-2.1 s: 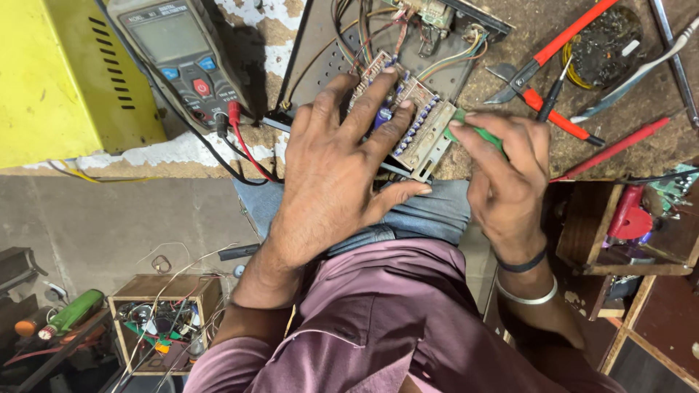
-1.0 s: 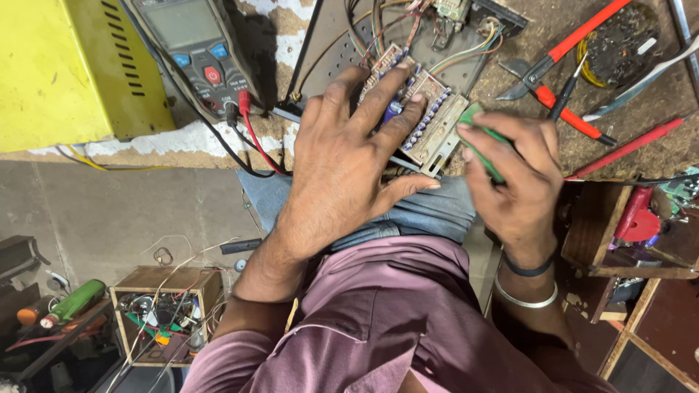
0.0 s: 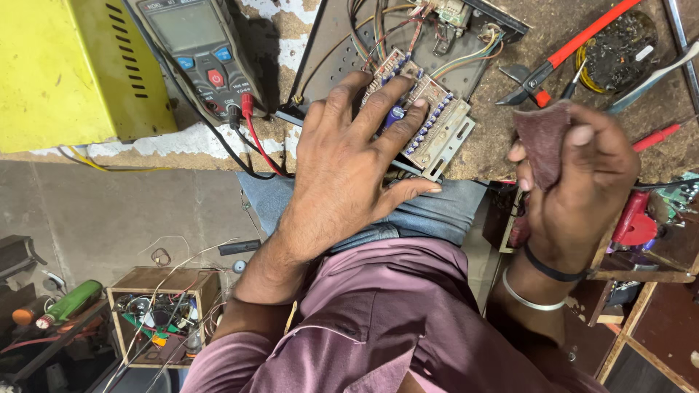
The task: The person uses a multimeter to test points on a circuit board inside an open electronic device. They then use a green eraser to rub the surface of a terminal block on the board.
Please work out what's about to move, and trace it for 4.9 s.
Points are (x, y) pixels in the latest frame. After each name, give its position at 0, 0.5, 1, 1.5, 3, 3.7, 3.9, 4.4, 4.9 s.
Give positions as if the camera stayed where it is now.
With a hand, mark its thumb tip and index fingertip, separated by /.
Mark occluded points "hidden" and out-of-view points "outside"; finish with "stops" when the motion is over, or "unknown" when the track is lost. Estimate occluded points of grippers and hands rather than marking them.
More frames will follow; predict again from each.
green-backed sandpaper piece: (543, 142) (504, 138) (471, 134) (459, 158) (471, 150) (462, 145) (461, 142) (468, 142) (465, 145)
right hand: (574, 133)/(553, 115) (513, 136)/(508, 129) (480, 151)/(452, 141) (477, 172)/(457, 156) (462, 166)/(463, 154) (440, 173)/(447, 175) (454, 170)/(460, 169) (465, 169)/(469, 158) (462, 169)/(460, 156)

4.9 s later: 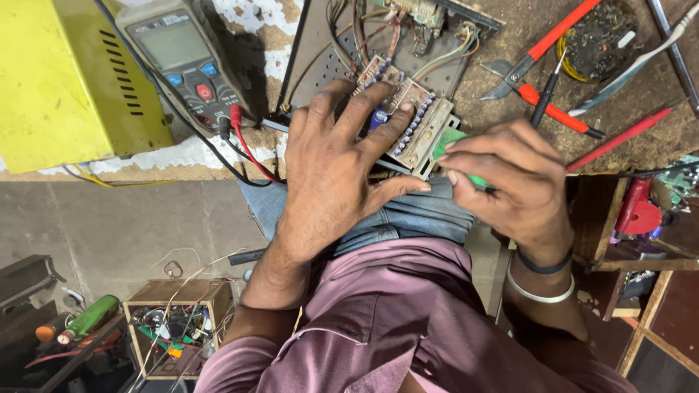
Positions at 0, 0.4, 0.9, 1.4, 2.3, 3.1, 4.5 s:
green-backed sandpaper piece: (453, 148) (474, 152) (474, 151) (474, 153) (542, 151) (493, 115) (461, 110)
right hand: (451, 173)/(448, 160) (458, 160)/(443, 155) (458, 159)/(442, 155) (463, 160)/(441, 154) (561, 142)/(563, 116) (482, 143)/(479, 146) (454, 154)/(437, 164)

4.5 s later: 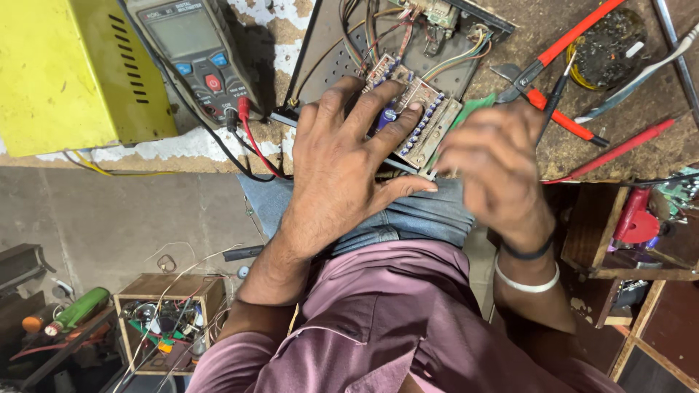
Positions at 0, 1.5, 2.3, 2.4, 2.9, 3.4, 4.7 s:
green-backed sandpaper piece: (470, 111) (454, 139) (465, 129) (464, 130) (464, 130) (465, 135) (485, 118)
right hand: (460, 156)/(443, 164) (453, 158)/(441, 166) (457, 161)/(444, 171) (460, 167)/(446, 175) (456, 174)/(447, 176) (443, 186)/(447, 180) (471, 157)/(456, 162)

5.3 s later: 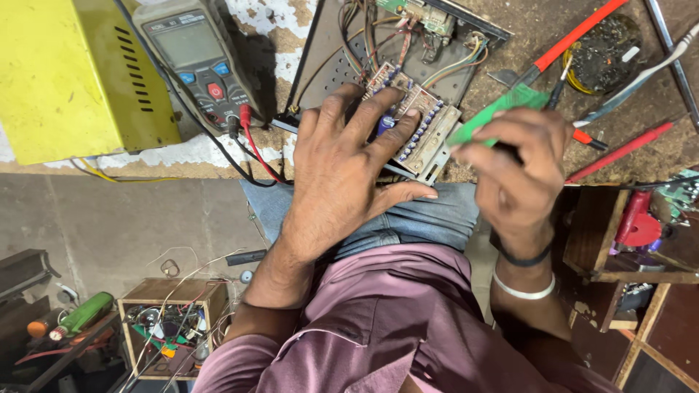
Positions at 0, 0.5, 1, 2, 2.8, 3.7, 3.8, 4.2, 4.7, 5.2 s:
green-backed sandpaper piece: (498, 111) (491, 107) (514, 144) (481, 145) (473, 156) (484, 140) (483, 143) (483, 150) (496, 129) (487, 131)
right hand: (470, 141)/(460, 149) (469, 134)/(453, 141) (538, 145)/(554, 127) (465, 144)/(461, 117) (453, 161)/(453, 134) (467, 148)/(451, 125) (460, 151)/(449, 129) (463, 155)/(449, 128) (474, 138)/(470, 112) (463, 134)/(467, 109)

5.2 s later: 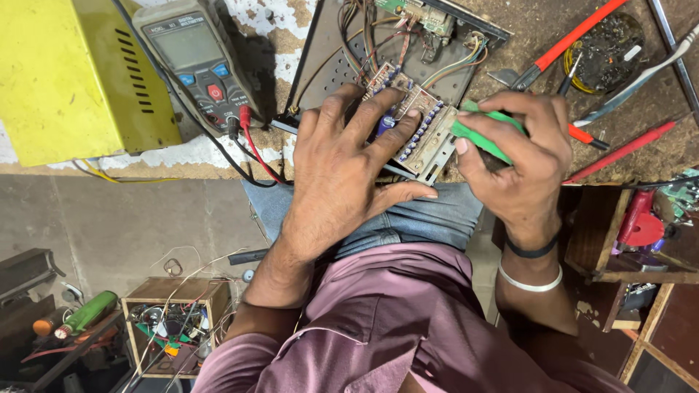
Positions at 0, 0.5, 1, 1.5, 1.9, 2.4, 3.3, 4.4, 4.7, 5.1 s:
green-backed sandpaper piece: (485, 133) (498, 123) (493, 114) (490, 131) (488, 125) (486, 134) (480, 139) (448, 142) (449, 145) (441, 161)
right hand: (461, 136)/(465, 112) (479, 125)/(482, 119) (479, 117)/(484, 107) (463, 134)/(462, 115) (460, 135)/(460, 121) (459, 130)/(462, 120) (459, 134)/(465, 123) (443, 156)/(449, 147) (445, 159)/(445, 153) (433, 172)/(438, 160)

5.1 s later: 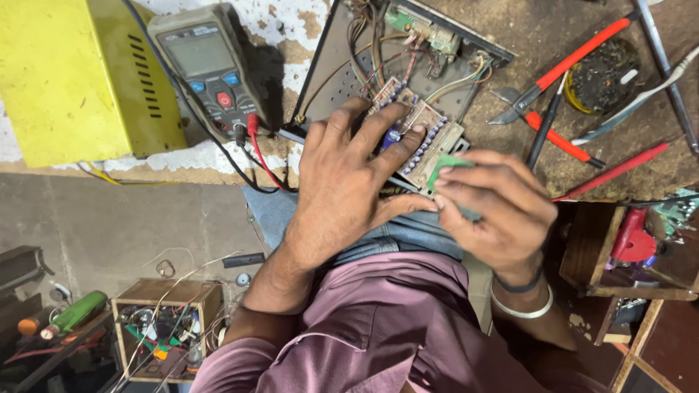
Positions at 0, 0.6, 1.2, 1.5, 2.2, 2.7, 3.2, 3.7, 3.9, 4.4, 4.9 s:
green-backed sandpaper piece: (448, 172) (469, 150) (461, 162) (448, 175) (445, 175) (452, 181) (513, 155) (468, 182) (479, 179) (503, 173) (443, 174)
right hand: (439, 183)/(446, 172) (452, 159)/(457, 152) (452, 166)/(456, 165) (444, 182)/(446, 172) (439, 191)/(443, 180) (443, 186)/(445, 177) (505, 162)/(510, 153) (455, 174)/(455, 167) (517, 179)/(503, 166) (536, 157)/(513, 145) (440, 184)/(440, 174)

